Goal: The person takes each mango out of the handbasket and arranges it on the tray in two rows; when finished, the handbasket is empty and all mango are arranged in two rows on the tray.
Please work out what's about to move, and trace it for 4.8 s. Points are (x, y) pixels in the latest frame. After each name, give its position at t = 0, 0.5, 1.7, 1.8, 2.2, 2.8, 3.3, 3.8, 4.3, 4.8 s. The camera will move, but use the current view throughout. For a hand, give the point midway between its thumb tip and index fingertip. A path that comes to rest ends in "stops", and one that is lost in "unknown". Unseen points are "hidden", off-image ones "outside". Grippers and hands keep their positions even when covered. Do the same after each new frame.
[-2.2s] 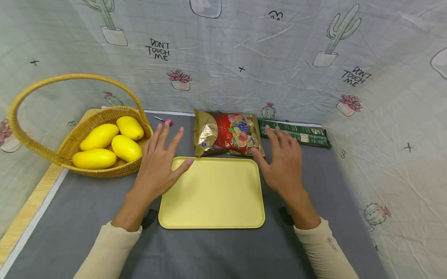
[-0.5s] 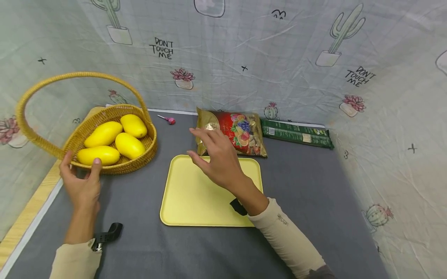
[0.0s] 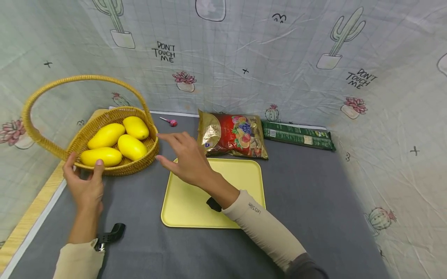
yellow mango: (132, 147) (132, 147) (127, 146) (127, 146) (124, 142) (125, 133) (142, 136) (168, 145) (185, 161) (189, 164)
right hand: (155, 147) (136, 144) (123, 145) (122, 145) (121, 139) (123, 133) (140, 132) (168, 142) (184, 157) (188, 163)

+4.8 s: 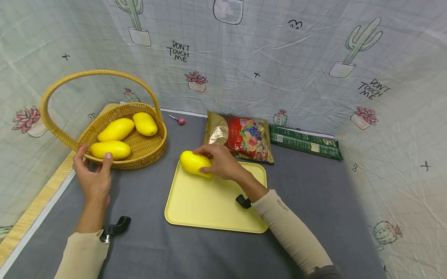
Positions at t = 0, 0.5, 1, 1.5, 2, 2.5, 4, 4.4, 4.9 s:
yellow mango: (110, 150) (110, 150) (110, 150) (110, 150) (110, 150) (110, 150) (111, 151) (114, 145) (129, 136)
right hand: (194, 162) (194, 162) (177, 150) (154, 145) (127, 144) (117, 143) (112, 148) (115, 143) (133, 136)

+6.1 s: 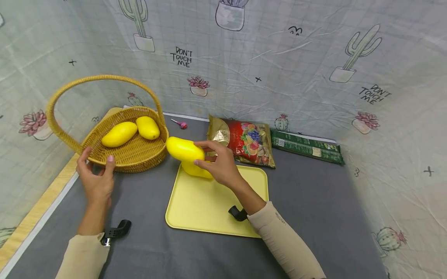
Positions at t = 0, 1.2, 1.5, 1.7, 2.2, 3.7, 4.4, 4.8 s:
yellow mango: (185, 150) (240, 173) stops
right hand: (193, 153) (247, 175) (246, 175) (246, 175) (237, 168) (146, 132) (136, 127) (134, 125)

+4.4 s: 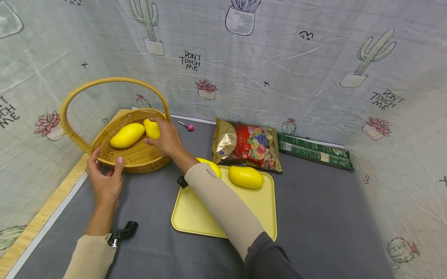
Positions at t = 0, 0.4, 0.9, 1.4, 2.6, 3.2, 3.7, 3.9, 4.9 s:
yellow mango: (153, 129) (152, 128) (148, 136) (143, 139) (142, 143) (164, 150) (184, 177) (192, 190) (197, 199)
right hand: (144, 129) (142, 127) (143, 133) (139, 138) (137, 143) (159, 152) (179, 180) (188, 193) (176, 188)

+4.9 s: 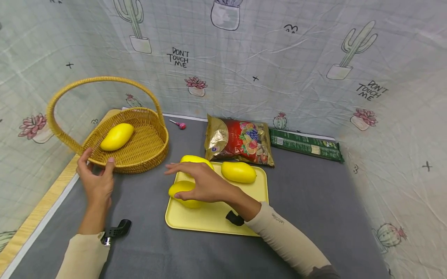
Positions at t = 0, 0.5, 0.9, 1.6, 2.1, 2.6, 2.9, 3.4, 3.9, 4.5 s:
yellow mango: (117, 136) (117, 136) (117, 136) (115, 138) (109, 145) (117, 147) (119, 143) (119, 140) (142, 148) (187, 169)
right hand: (168, 186) (125, 156) (114, 137) (109, 132) (103, 142) (106, 144) (109, 140) (109, 138) (134, 150) (182, 173)

